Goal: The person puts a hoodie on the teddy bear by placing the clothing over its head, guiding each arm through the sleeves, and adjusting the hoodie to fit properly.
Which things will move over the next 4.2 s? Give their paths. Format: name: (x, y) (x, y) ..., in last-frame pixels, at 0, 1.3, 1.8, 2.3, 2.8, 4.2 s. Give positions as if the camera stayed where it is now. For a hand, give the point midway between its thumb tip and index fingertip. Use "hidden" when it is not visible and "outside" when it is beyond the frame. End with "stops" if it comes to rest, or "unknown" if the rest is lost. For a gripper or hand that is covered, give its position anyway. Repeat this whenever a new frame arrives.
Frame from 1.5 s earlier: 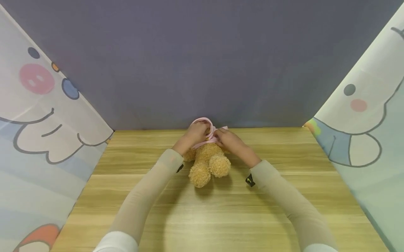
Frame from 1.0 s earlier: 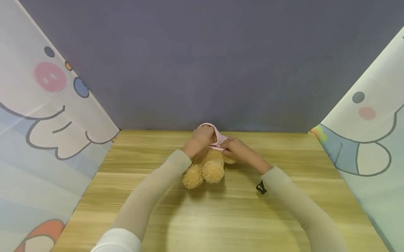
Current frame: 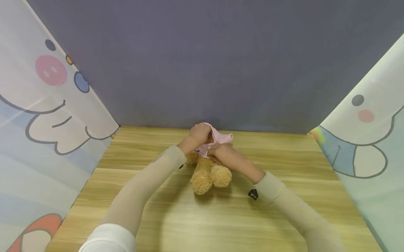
tan teddy bear: (208, 162) (214, 159) (212, 159) (213, 161) (214, 161) (216, 165)
left hand: (208, 136) (204, 151) (203, 152) (206, 155) (205, 155) (203, 163)
right hand: (209, 160) (215, 156) (215, 155) (216, 160) (216, 157) (223, 159)

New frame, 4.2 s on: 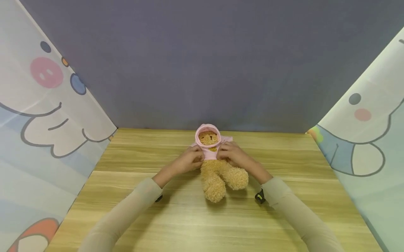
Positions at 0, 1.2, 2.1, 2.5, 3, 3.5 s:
tan teddy bear: (215, 165) (220, 163) (209, 154) (212, 152) (213, 152) (218, 155)
small pink hoodie: (209, 148) (213, 144) (209, 129) (209, 128) (213, 127) (213, 129)
left hand: (201, 164) (204, 159) (203, 135) (196, 136) (200, 128) (206, 129)
right hand: (221, 159) (229, 160) (208, 153) (219, 150) (226, 140) (214, 131)

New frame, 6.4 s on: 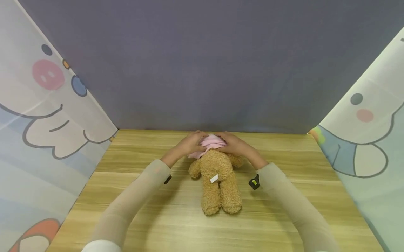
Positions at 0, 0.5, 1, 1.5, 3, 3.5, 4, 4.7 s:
left hand: (207, 143) (203, 149) (207, 149) (206, 148) (211, 155) (206, 145) (212, 158) (210, 152)
right hand: (215, 143) (214, 152) (212, 149) (212, 147) (214, 142) (218, 145) (219, 152) (218, 153)

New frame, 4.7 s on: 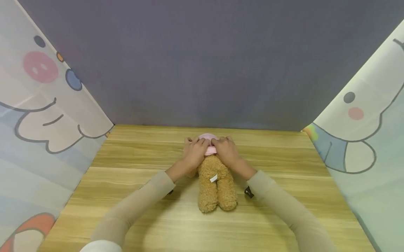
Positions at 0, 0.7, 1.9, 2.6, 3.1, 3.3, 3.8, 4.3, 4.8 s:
left hand: (206, 147) (197, 147) (205, 144) (200, 144) (203, 143) (203, 141) (203, 144) (207, 147) (220, 156)
right hand: (214, 149) (206, 144) (209, 145) (205, 141) (209, 143) (209, 141) (213, 139) (217, 144) (219, 147)

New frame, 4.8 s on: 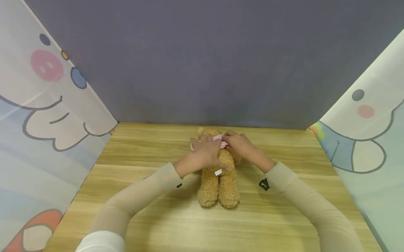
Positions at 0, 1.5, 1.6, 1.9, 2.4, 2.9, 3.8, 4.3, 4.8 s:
tan teddy bear: (218, 165) (209, 163) (210, 162) (209, 163) (205, 158) (204, 159) (197, 157) (194, 157) (197, 160)
small pink hoodie: (217, 141) (209, 143) (209, 143) (209, 146) (206, 142) (204, 143) (209, 136) (206, 135) (200, 137)
left hand: (225, 154) (212, 160) (212, 160) (212, 160) (207, 154) (205, 155) (204, 147) (202, 143) (204, 158)
right hand: (223, 146) (217, 143) (217, 143) (217, 148) (217, 146) (218, 145) (219, 133) (215, 144) (207, 145)

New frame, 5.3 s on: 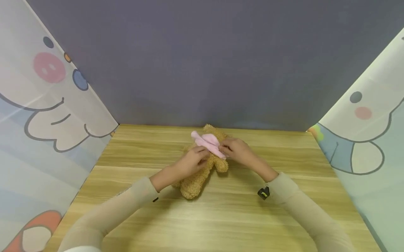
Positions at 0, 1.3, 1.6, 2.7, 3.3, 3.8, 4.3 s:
small pink hoodie: (209, 143) (211, 144) (210, 139) (212, 151) (208, 150) (207, 148) (209, 147)
left hand: (208, 160) (211, 168) (215, 172) (211, 171) (210, 172) (219, 169) (215, 171)
right hand: (219, 151) (221, 137) (218, 134) (206, 141) (212, 143) (218, 147) (220, 138)

